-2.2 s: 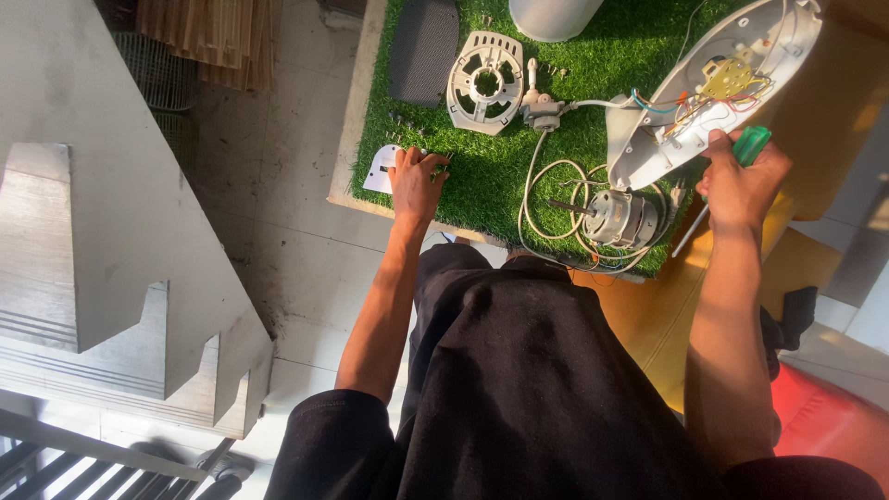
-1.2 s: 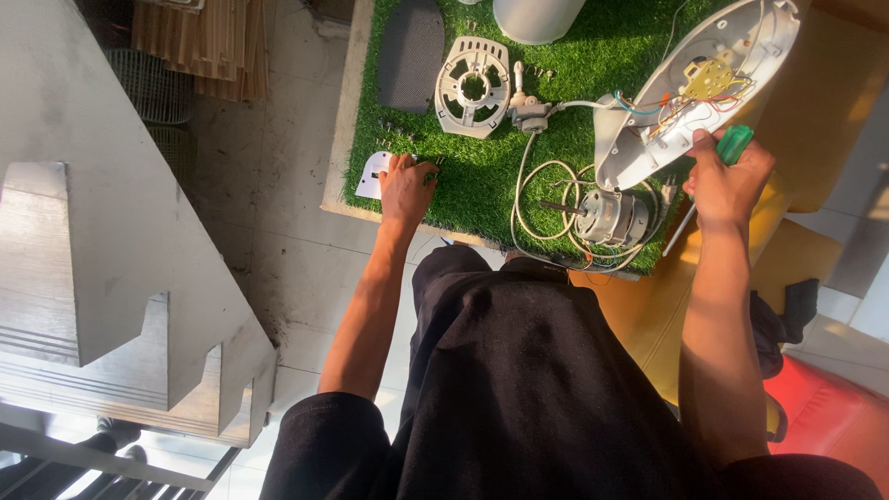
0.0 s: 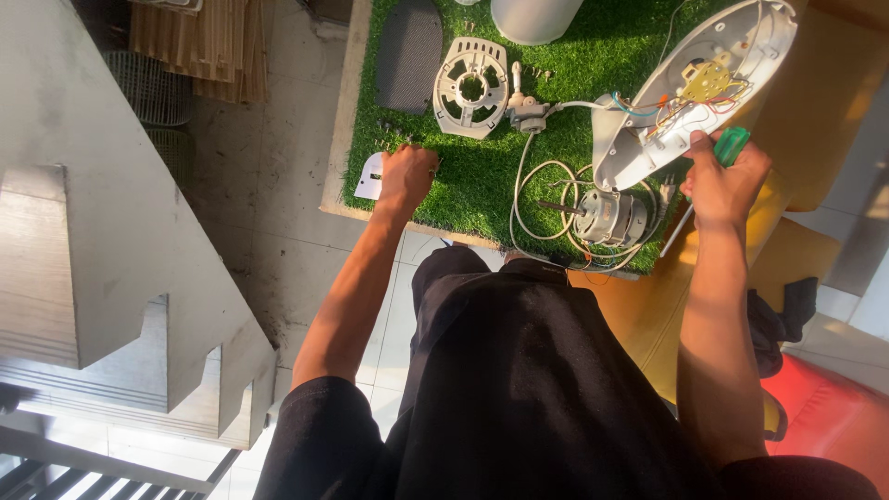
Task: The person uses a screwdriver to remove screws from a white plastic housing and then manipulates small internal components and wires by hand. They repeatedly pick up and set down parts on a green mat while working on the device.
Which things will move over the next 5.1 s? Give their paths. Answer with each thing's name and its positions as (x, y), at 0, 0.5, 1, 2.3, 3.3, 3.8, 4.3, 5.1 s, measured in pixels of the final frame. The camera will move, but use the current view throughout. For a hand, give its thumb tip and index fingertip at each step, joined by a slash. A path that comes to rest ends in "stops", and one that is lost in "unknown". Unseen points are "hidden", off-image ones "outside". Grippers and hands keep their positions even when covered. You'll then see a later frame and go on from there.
green-handled screwdriver: (720, 161) (717, 160) (718, 162) (712, 160) (690, 161) (794, 190) (753, 169) (753, 167)
white oval plastic housing: (702, 92) (699, 93) (698, 94) (688, 95) (670, 106) stops
small yellow circuit board with wires: (704, 81) (703, 81) (703, 83) (696, 81) (667, 92) (679, 90) stops
left hand: (429, 171)/(436, 166) (433, 182)/(434, 169) (429, 180)/(431, 165) (428, 160)/(424, 163) (668, 120)/(701, 65) (661, 111)/(693, 63) stops
right hand: (694, 133)/(702, 144) (693, 134)/(702, 143) (694, 134)/(701, 144) (684, 135)/(693, 142) (669, 142)/(671, 147) (802, 183)/(800, 180) (744, 187)/(778, 162) (743, 187)/(775, 161)

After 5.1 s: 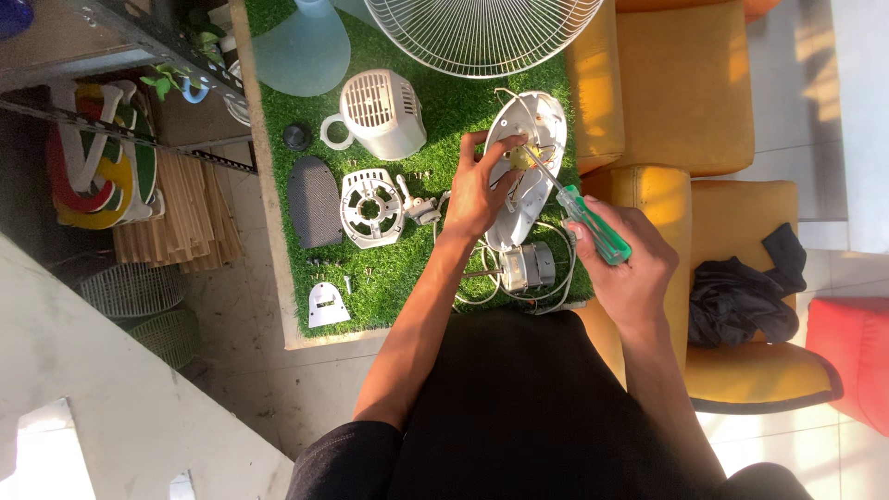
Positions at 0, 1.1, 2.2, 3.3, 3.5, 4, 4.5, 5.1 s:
green-handled screwdriver: (578, 210) (578, 211) (586, 210) (592, 201) (594, 201) (595, 199) (596, 198) (591, 207)
right hand: (580, 226)/(590, 201) (580, 227)/(592, 200) (607, 210)/(601, 199) (611, 206)/(616, 192) (610, 206)/(617, 197) (614, 200)/(617, 194) (608, 212)/(616, 197) (594, 232)/(611, 202)

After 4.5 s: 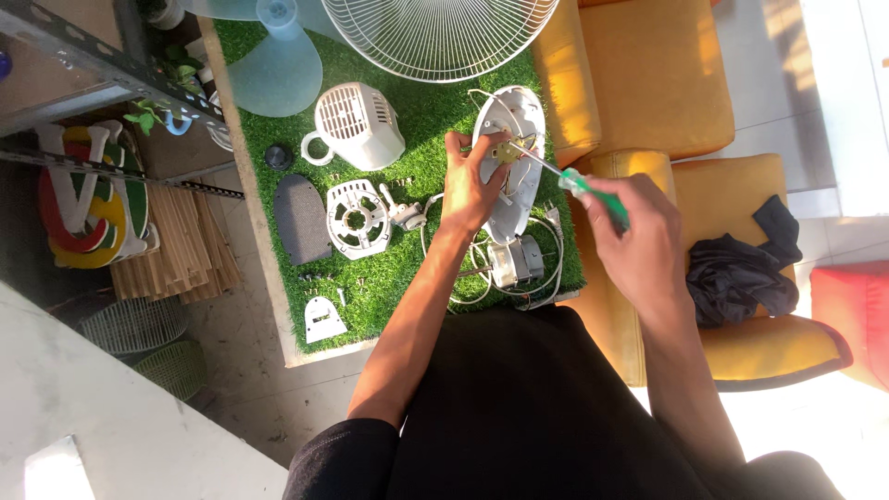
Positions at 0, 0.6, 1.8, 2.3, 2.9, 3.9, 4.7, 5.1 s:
green-handled screwdriver: (572, 182) (567, 192) (566, 195) (567, 195) (562, 198) (565, 191) (568, 188) (572, 187)
left hand: (508, 171)/(504, 134) (506, 169)/(502, 132) (506, 166)/(502, 128) (507, 165)/(506, 130) (505, 151)/(505, 138) stops
right hand: (586, 195)/(592, 179) (572, 215)/(586, 184) (569, 212)/(578, 189) (575, 205)/(582, 189) (572, 207)/(580, 194) (578, 204)/(585, 193) (589, 197)/(591, 185) (571, 207)/(580, 183)

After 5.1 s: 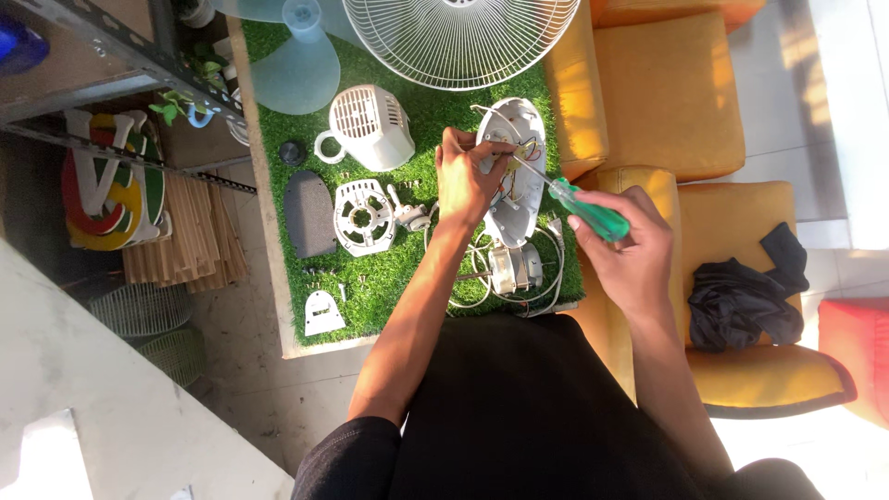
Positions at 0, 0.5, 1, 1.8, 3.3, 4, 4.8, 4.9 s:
green-handled screwdriver: (574, 200) (608, 146) (585, 131) (587, 137) (587, 138) (570, 148) (579, 147) (578, 147)
white oval plastic housing: (511, 171) (533, 161) (527, 145) (528, 141) (530, 145) (533, 145) (530, 153) (530, 153)
small yellow circuit board with wires: (507, 162) (532, 151) stops
small screw: hidden hidden hidden hidden hidden (523, 137) (451, 225) (433, 261)
left hand: (509, 162)/(509, 147) (527, 158)/(522, 146) (523, 138)/(508, 139) (525, 139)/(513, 138) (529, 140)/(517, 142) (530, 139)/(518, 142) (454, 234)/(452, 235) (431, 261)/(432, 267)
right hand: (571, 220)/(581, 197) (583, 137)/(588, 115) (555, 126)/(558, 125) (557, 127)/(562, 126) (560, 131)/(564, 131) (546, 148)/(554, 112) (542, 147)/(557, 119) (543, 147)/(560, 120)

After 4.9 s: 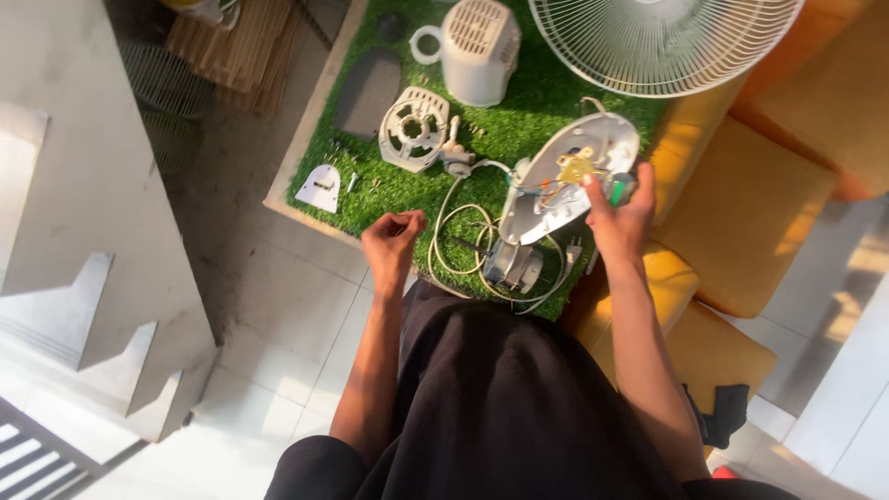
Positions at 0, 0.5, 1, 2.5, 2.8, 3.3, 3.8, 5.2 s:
green-handled screwdriver: (615, 199) (617, 207) (613, 212) (602, 208) (602, 207) (599, 206) (599, 206) (619, 206)
small yellow circuit board with wires: (575, 168) (569, 166) (566, 168) (556, 163) (555, 163) (553, 161) (553, 163) (550, 192)
small screw: (421, 214) (366, 206) (378, 187) (384, 186) (384, 186) (380, 187) (377, 185) hidden
left hand: (419, 212)/(416, 219) (364, 210)/(363, 200) (378, 199)/(379, 187) (382, 197)/(384, 187) (381, 196)/(384, 184) (377, 193)/(377, 190) (375, 190)/(372, 189) (536, 206)/(551, 182)
right hand: (586, 177)/(616, 164) (594, 177)/(624, 170) (593, 183)/(618, 183) (582, 177)/(605, 184) (581, 176)/(604, 184) (578, 174)/(602, 182) (579, 172)/(602, 184) (606, 175)/(604, 179)

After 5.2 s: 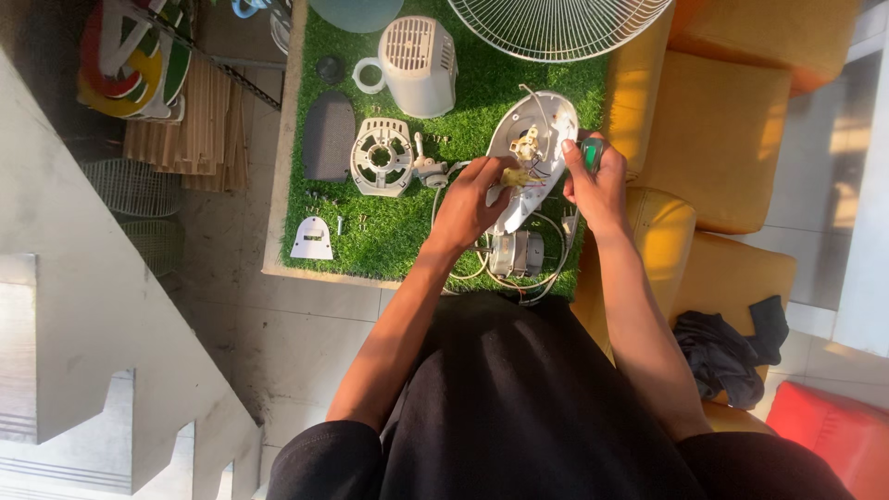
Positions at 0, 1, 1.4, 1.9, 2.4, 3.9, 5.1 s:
green-handled screwdriver: (588, 167) (583, 175) (572, 176) (577, 167) (576, 171) (580, 165) (595, 180)
small yellow circuit board with wires: (517, 178) (521, 187) (522, 194) (522, 194) (522, 194) (522, 194) (486, 210)
cream plastic switch mechanism: (526, 146) (525, 147) (518, 152) (521, 149) (522, 152) (510, 162) (465, 181)
left hand: (510, 193)/(515, 166) (516, 167)/(512, 131) (521, 174)/(508, 138) (523, 164)/(510, 136) (525, 171)/(513, 144) (513, 185)/(503, 152) (481, 190)/(461, 183)
right hand: (565, 142)/(565, 146) (554, 161)/(579, 135) (546, 159)/(559, 152) (554, 152)/(562, 142) (555, 155)/(565, 154) (559, 153)/(569, 149) (568, 157)/(584, 151)

